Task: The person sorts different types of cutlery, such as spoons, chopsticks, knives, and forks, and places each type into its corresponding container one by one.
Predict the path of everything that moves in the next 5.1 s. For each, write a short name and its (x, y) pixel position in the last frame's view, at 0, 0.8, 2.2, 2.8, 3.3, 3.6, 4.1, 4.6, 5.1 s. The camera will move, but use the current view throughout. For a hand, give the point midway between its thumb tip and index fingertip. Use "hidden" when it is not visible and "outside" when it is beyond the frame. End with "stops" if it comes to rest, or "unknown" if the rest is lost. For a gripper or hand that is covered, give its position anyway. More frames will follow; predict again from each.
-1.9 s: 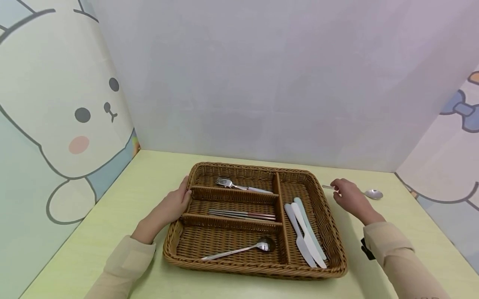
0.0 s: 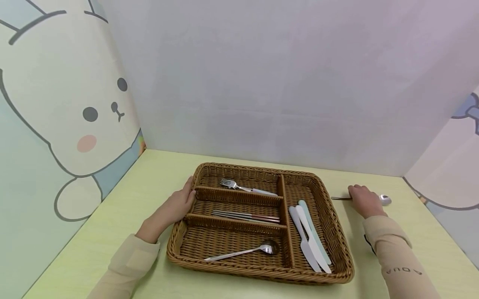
long-handled metal spoon: (362, 199) (365, 204) (369, 199) (368, 198) (352, 198) (335, 198) (303, 205) (271, 220) (253, 233)
right hand: (359, 201) (359, 203) (359, 198) (357, 197) (340, 197) (321, 199) (288, 205) (262, 224) (249, 240)

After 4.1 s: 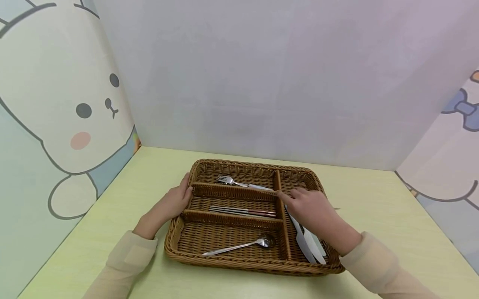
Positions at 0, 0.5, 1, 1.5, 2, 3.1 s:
long-handled metal spoon: (299, 199) (268, 215) (251, 227) (244, 237) stops
right hand: (285, 200) (259, 219) (246, 235) (243, 244) (252, 253) (253, 250)

